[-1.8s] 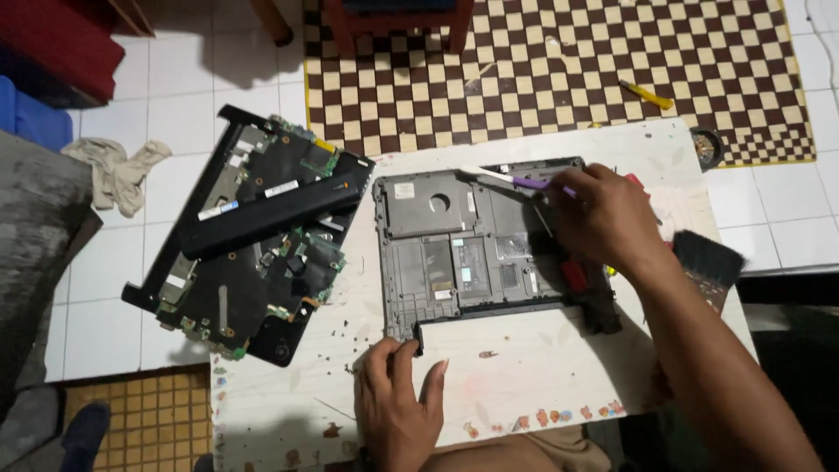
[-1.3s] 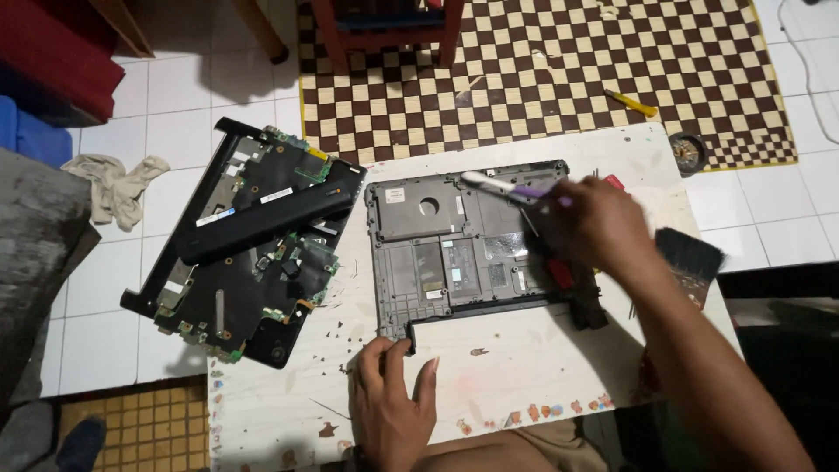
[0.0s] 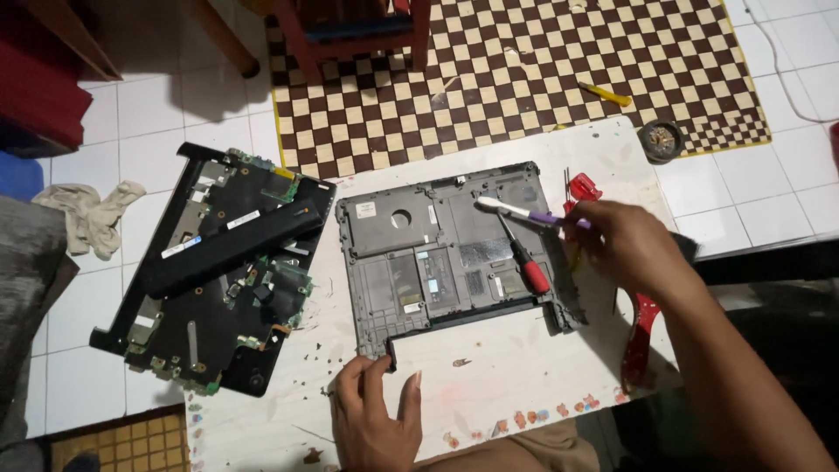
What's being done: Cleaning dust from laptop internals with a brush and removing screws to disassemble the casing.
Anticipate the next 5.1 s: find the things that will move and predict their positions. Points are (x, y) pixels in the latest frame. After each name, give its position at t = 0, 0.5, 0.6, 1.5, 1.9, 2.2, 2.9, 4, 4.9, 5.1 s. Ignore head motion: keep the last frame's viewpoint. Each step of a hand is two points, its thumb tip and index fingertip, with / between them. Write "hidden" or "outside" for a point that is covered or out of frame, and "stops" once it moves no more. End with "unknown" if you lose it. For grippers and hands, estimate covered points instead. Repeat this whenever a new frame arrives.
purple and white toothbrush: (536, 216) (566, 196) (577, 186) (503, 241) (599, 243) (594, 245) (614, 350) (630, 312) (569, 310) (555, 313)
screwdriver with thick red and black handle: (522, 256) (522, 256) (522, 256) (583, 259) (606, 260) stops
right hand: (584, 240)/(564, 228) (601, 211)/(592, 209) (616, 203)/(612, 198) (523, 269)/(534, 269) (606, 273)/(620, 285) (595, 272)/(616, 287) (649, 362)/(639, 379) (667, 325)/(665, 327) (600, 316)/(602, 327) (588, 322)/(597, 332)

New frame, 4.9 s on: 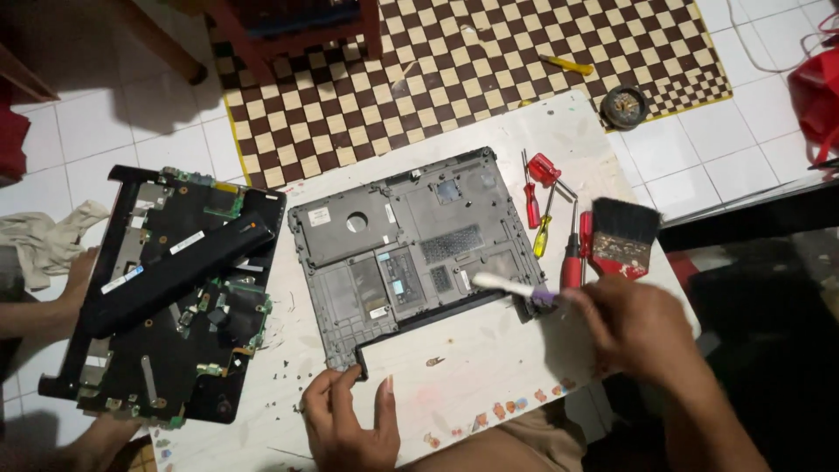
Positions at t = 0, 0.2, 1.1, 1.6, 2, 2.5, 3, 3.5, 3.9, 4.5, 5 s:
purple and white toothbrush: (539, 294) (526, 299) (509, 302) (471, 301) (460, 284) (434, 307) (438, 311) (413, 305) (399, 318) (370, 278) (360, 216)
left hand: (385, 379)/(359, 371) (385, 379)/(358, 372) (383, 380)/(358, 371) (385, 381)/(360, 371) (385, 381)/(360, 371) (383, 381)/(360, 371) (383, 381)/(359, 372) (375, 385)/(357, 377) (367, 393)/(351, 387) stops
right hand: (569, 297)/(573, 307) (558, 305)/(568, 313) (541, 308)/(541, 305) (498, 293)/(502, 292) (512, 281)/(520, 295) (452, 299)/(467, 300) (455, 295)/(461, 301) (437, 298)/(448, 298) (412, 311)/(418, 302) (388, 267)/(407, 269) (379, 214)/(400, 215)

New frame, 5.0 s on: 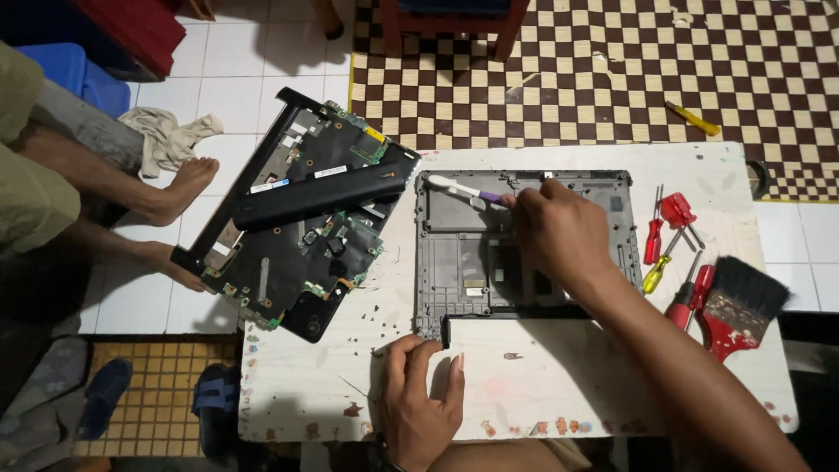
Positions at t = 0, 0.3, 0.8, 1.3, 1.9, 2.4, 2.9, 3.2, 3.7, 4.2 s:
purple and white toothbrush: (486, 197) (477, 200) (497, 219) (507, 240) (556, 219) (549, 196) (575, 210) (592, 205) (577, 219) (571, 160)
right hand: (508, 201)/(522, 208) (501, 204)/(506, 210) (531, 227)/(532, 242) (538, 258)/(548, 265) (579, 234)/(595, 253) (570, 208)/(581, 230) (603, 223)/(611, 249) (615, 219)/(620, 236) (602, 229)/(603, 253) (580, 195)/(574, 190)

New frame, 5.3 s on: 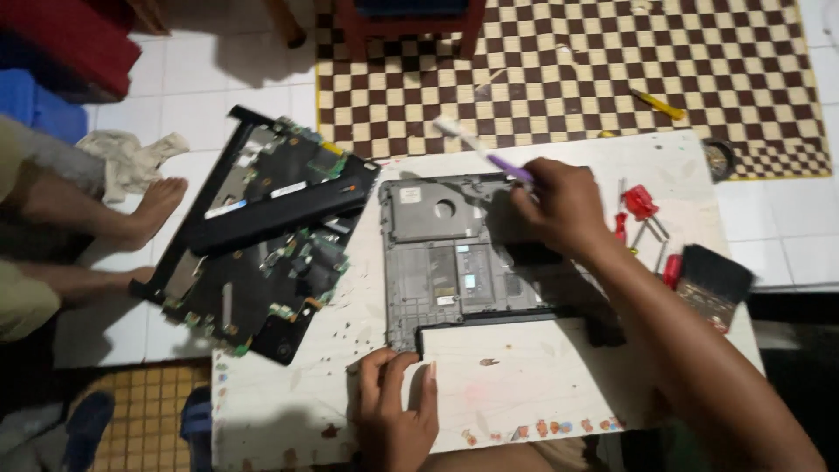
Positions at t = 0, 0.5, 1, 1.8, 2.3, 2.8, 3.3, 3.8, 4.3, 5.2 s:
purple and white toothbrush: (496, 160) (367, 315) (332, 345) (385, 282) (438, 265) (398, 297) (348, 326) (321, 351) (341, 314) (559, 253)
left hand: (427, 365)/(417, 360) (432, 383)/(411, 367) (433, 385)/(413, 367) (433, 382)/(413, 363) (431, 382)/(413, 362) (433, 382)/(415, 361) (432, 389)/(412, 381) (429, 390)/(412, 379) (431, 388)/(410, 378) (434, 381)/(416, 360)
right hand: (519, 191)/(521, 184) (406, 326)/(401, 318) (369, 328)/(366, 328) (424, 299)/(409, 296) (463, 295)/(454, 286) (435, 304)/(433, 302) (387, 331)/(375, 323) (367, 341)/(342, 331) (376, 325)/(368, 315) (584, 285)/(579, 280)

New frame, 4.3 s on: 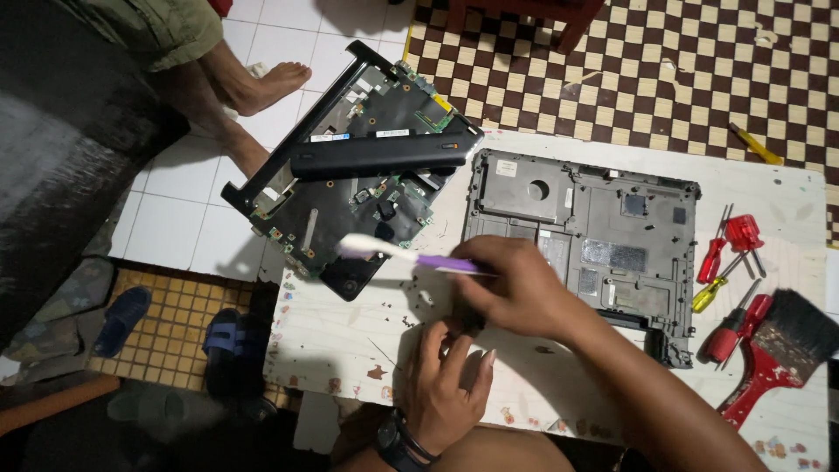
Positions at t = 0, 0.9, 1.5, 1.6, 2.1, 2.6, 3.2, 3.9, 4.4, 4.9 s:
purple and white toothbrush: (425, 261) (645, 260) (609, 259) (610, 258) (597, 289) (590, 329) (619, 314) (692, 332) (668, 343) (700, 339)
left hand: (489, 355)/(469, 341) (492, 349)/(478, 325) (485, 349)/(475, 328) (484, 348)/(474, 328) (484, 348)/(470, 326) (485, 348)/(474, 327) (484, 346)/(471, 327) stops
right hand: (458, 279)/(449, 268) (664, 298)/(661, 291) (644, 312)/(619, 279) (642, 303)/(627, 287) (649, 344)/(620, 308) (629, 373)/(613, 352) (659, 363)/(642, 335) (695, 391)/(695, 364) (693, 394)/(690, 366) (705, 389)/(706, 364)

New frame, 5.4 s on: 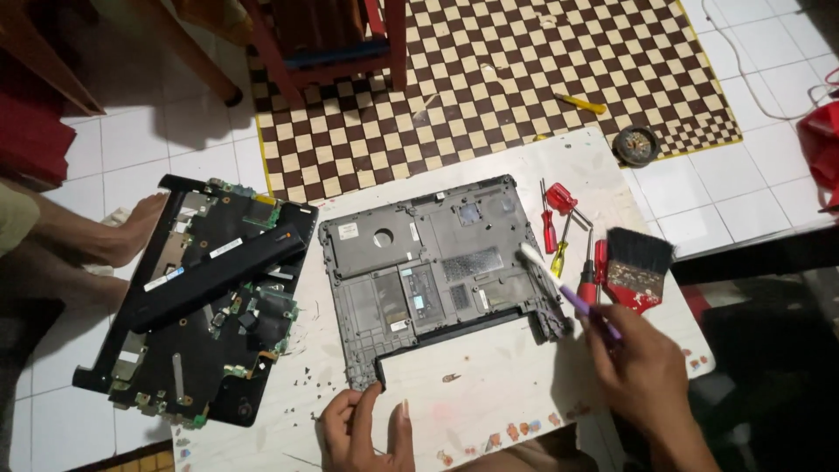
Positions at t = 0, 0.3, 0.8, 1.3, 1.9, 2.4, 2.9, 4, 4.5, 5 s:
purple and white toothbrush: (570, 295) (564, 297) (568, 290) (572, 297) (570, 291) (557, 301) (563, 305) (533, 369) (544, 355) (559, 335)
right hand: (592, 334)/(591, 316) (589, 341)/(586, 322) (590, 329)/(592, 318) (589, 332)/(593, 326) (589, 331)/(593, 324) (580, 341)/(575, 323) (586, 347)/(584, 337) (560, 396)/(549, 389) (566, 387)/(552, 377) (580, 374)/(573, 370)

